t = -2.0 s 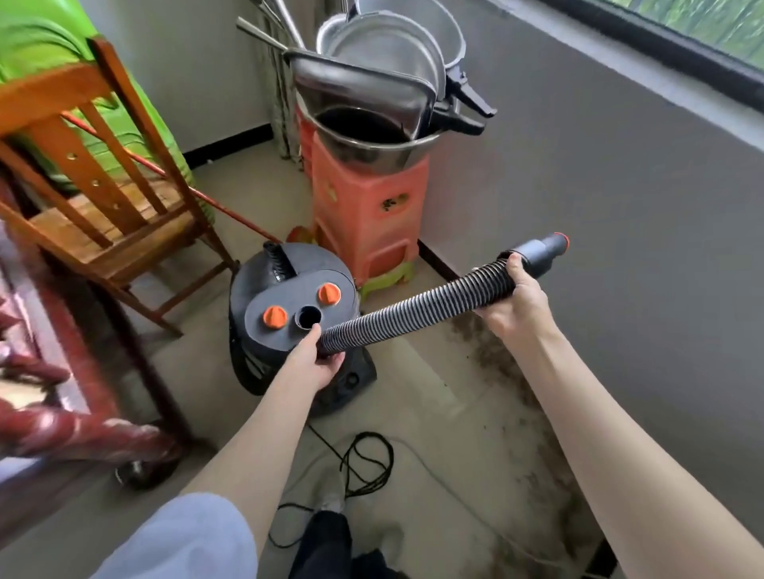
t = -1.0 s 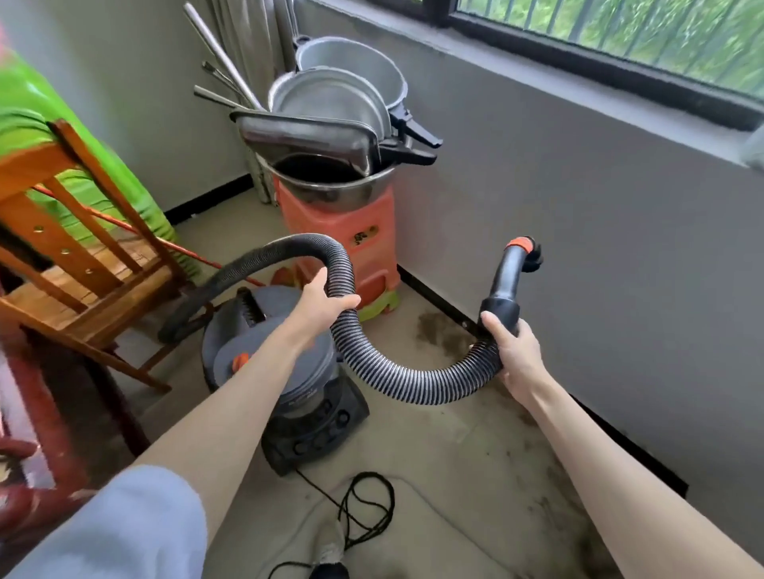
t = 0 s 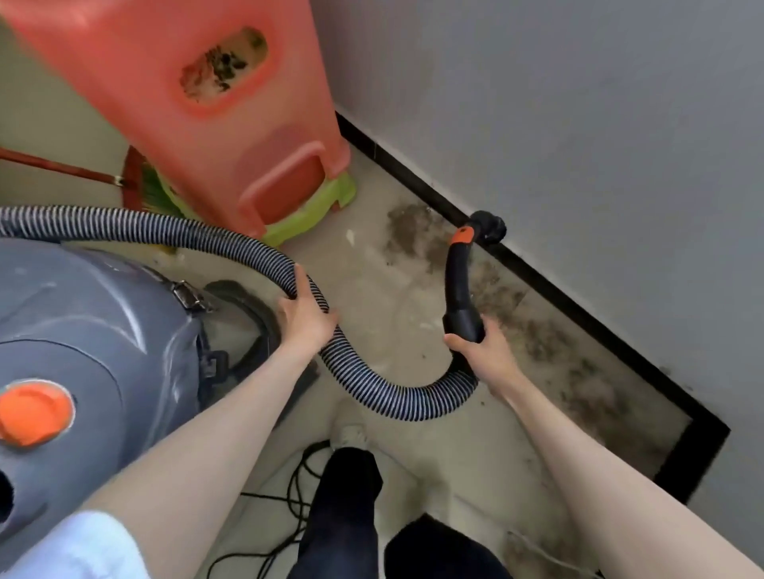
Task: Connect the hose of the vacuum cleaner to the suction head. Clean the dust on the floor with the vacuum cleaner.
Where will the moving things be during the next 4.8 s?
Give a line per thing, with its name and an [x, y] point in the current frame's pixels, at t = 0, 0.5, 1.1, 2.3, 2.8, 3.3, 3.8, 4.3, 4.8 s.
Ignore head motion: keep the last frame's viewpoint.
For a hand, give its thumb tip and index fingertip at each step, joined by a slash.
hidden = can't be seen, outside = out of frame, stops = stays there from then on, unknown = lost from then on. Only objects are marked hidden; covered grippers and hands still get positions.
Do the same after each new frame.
ribbed vacuum hose with black and orange handle and brush head: [424, 402] [429, 372] [428, 344] [438, 335] [437, 337] [446, 352] [453, 346] [430, 363] [447, 370]
left hand: [336, 306]/[293, 262] [342, 330]/[317, 314] [404, 245]/[400, 250] [402, 243]/[410, 252] [401, 242]/[401, 248] [391, 265]/[393, 269] [423, 251]/[422, 258] [367, 277]/[368, 281] [393, 281]/[395, 285]
right hand: [441, 334]/[465, 318] [427, 317]/[436, 297] [415, 307]/[421, 282] [414, 287]/[417, 281] [411, 287]/[414, 282] [411, 305]/[412, 301] [430, 295]/[433, 288] [393, 320]/[395, 314] [412, 323]/[414, 319]

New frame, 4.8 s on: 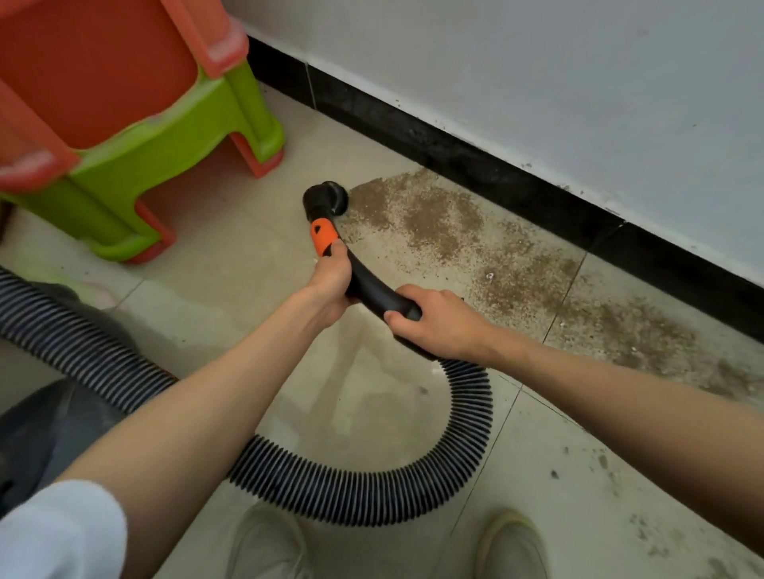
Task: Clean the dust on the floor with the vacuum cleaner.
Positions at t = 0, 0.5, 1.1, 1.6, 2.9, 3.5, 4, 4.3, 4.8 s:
ribbed vacuum hose with black and orange handle and brush head: [472, 406] [509, 370] [449, 410] [449, 432] [472, 439] [496, 433] [457, 397] [448, 451] [459, 489]
left hand: [341, 243]/[350, 259] [418, 194]/[421, 215] [313, 250]/[320, 266] [286, 278]/[298, 291] [352, 259]/[364, 276] [391, 235]/[398, 255] [379, 212]/[381, 228] [345, 259]/[349, 273] [364, 270]/[367, 288]
right hand: [381, 310]/[387, 306] [443, 262]/[445, 262] [361, 320]/[364, 320] [342, 347]/[346, 342] [388, 337]/[398, 332] [423, 310]/[428, 309] [400, 288]/[407, 289] [377, 342]/[383, 339] [390, 364]/[397, 364]

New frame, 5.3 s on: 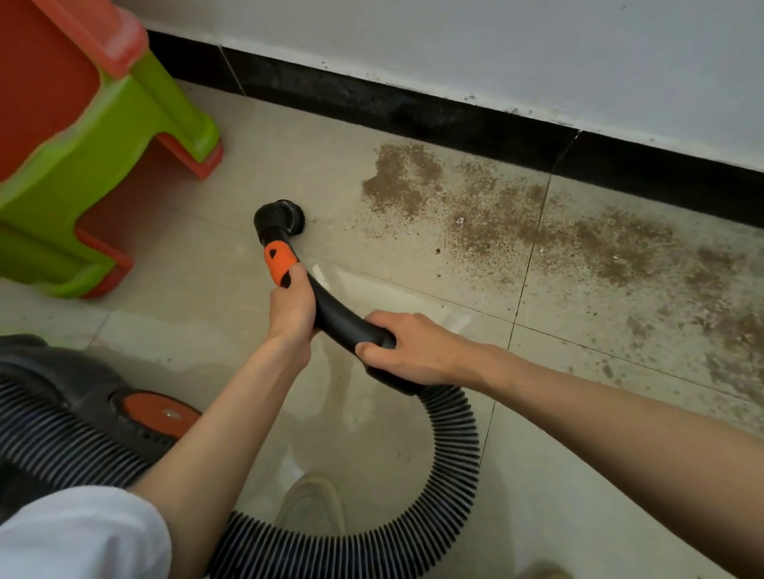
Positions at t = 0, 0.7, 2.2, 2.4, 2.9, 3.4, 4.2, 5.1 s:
ribbed vacuum hose with black and orange handle and brush head: [455, 437] [496, 474] [509, 374] [517, 393] [453, 367] [480, 411] [443, 423] [433, 418]
left hand: [298, 267]/[307, 282] [314, 303]/[316, 318] [418, 187]/[414, 206] [438, 193]/[429, 214] [369, 180]/[370, 201] [417, 205]/[409, 223] [365, 220]/[356, 236] [354, 215]/[348, 233]
right hand: [350, 346]/[357, 342] [378, 386]/[387, 378] [442, 266]/[451, 269] [456, 278]/[461, 277] [389, 256]/[403, 257] [429, 291]/[434, 293] [383, 307]/[389, 308] [370, 304]/[380, 306]

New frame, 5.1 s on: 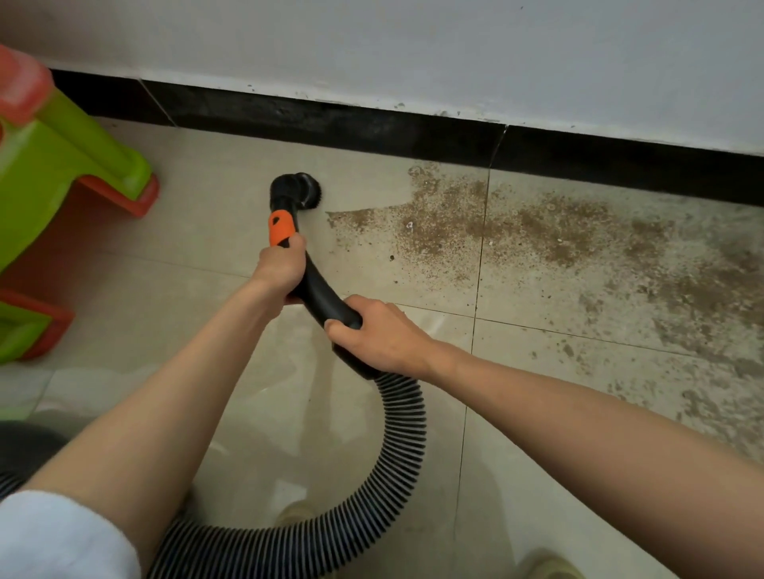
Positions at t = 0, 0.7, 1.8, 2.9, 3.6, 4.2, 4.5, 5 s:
ribbed vacuum hose with black and orange handle and brush head: [405, 426] [451, 481] [473, 525] [460, 561] outside outside outside outside
left hand: [298, 234]/[296, 252] [373, 253]/[369, 277] [373, 280]/[370, 303] [360, 312]/[350, 328] [281, 363]/[275, 380] [374, 375]/[363, 385] [396, 389]/[386, 397] [394, 369]/[384, 380]
right hand: [322, 323]/[334, 323] [387, 354]/[400, 351] [393, 392]/[404, 387] [385, 429]/[390, 437] [254, 347]/[274, 353] [350, 352]/[361, 358] [374, 364]/[384, 372] [376, 343]/[394, 347]

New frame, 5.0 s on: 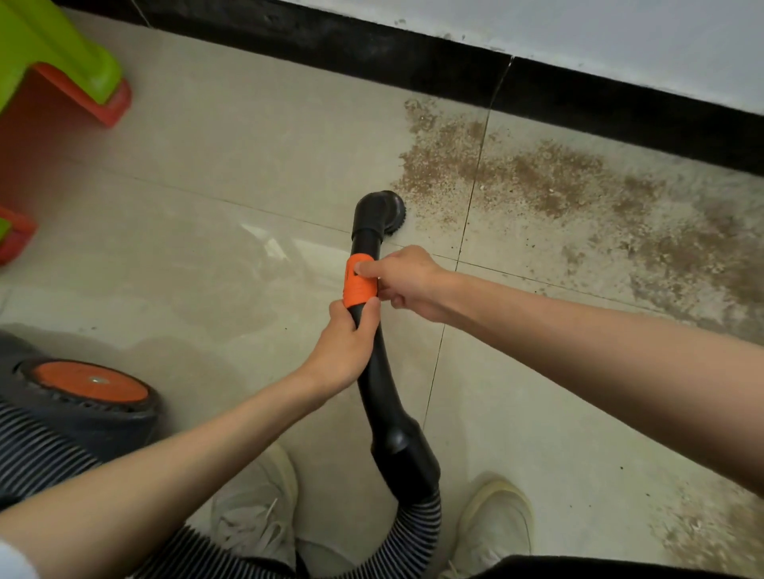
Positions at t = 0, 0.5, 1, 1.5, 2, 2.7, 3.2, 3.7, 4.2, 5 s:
ribbed vacuum hose with black and orange handle and brush head: [413, 537] [400, 423] [417, 355] [436, 337] [494, 357] [465, 345] [477, 390] [474, 383] [477, 424] [468, 441]
left hand: [372, 294]/[361, 307] [376, 218]/[365, 235] [372, 142]/[366, 173] [381, 133]/[371, 163] [446, 149]/[432, 178] [418, 135]/[405, 163] [443, 173]/[430, 202] [439, 164]/[420, 189] [432, 200]/[413, 221] [404, 219]/[387, 238]
right hand: [356, 269]/[374, 274] [373, 198]/[371, 213] [371, 256]/[390, 237] [396, 226]/[403, 217] [460, 241]/[468, 235] [433, 222]/[437, 220] [449, 267]/[453, 261] [445, 257]/[447, 252] [440, 300]/[444, 291] [417, 323]/[422, 311]

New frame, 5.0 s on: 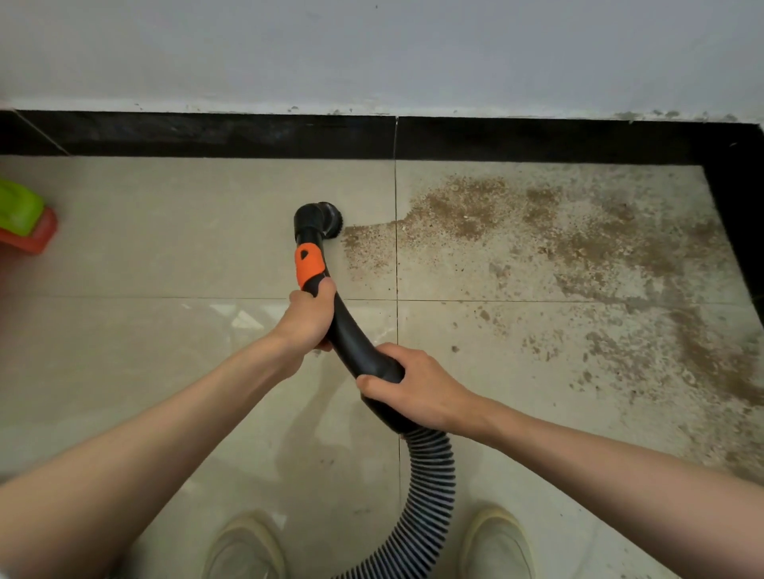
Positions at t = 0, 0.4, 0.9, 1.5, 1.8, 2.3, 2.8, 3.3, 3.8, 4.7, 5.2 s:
ribbed vacuum hose with black and orange handle and brush head: [432, 480] [446, 505] [425, 492] [425, 533] [423, 577] [448, 565] outside outside outside outside outside
left hand: [328, 279]/[322, 298] [372, 285]/[367, 303] [347, 272]/[344, 290] [323, 301]/[316, 318] [327, 335]/[322, 348] [382, 318]/[370, 333] [332, 353]/[325, 363] [367, 370]/[359, 378] [366, 403]/[361, 411] [419, 397]/[409, 408] [420, 381]/[418, 413]
right hand: [352, 376]/[358, 363] [381, 389]/[392, 382] [357, 374]/[369, 362] [347, 415]/[356, 402] [350, 455]/[359, 438] [386, 434]/[394, 427] [352, 481]/[364, 470] [376, 504]/[391, 500] [411, 498]/[406, 532] [409, 518]/[410, 525] [408, 474]/[407, 494]

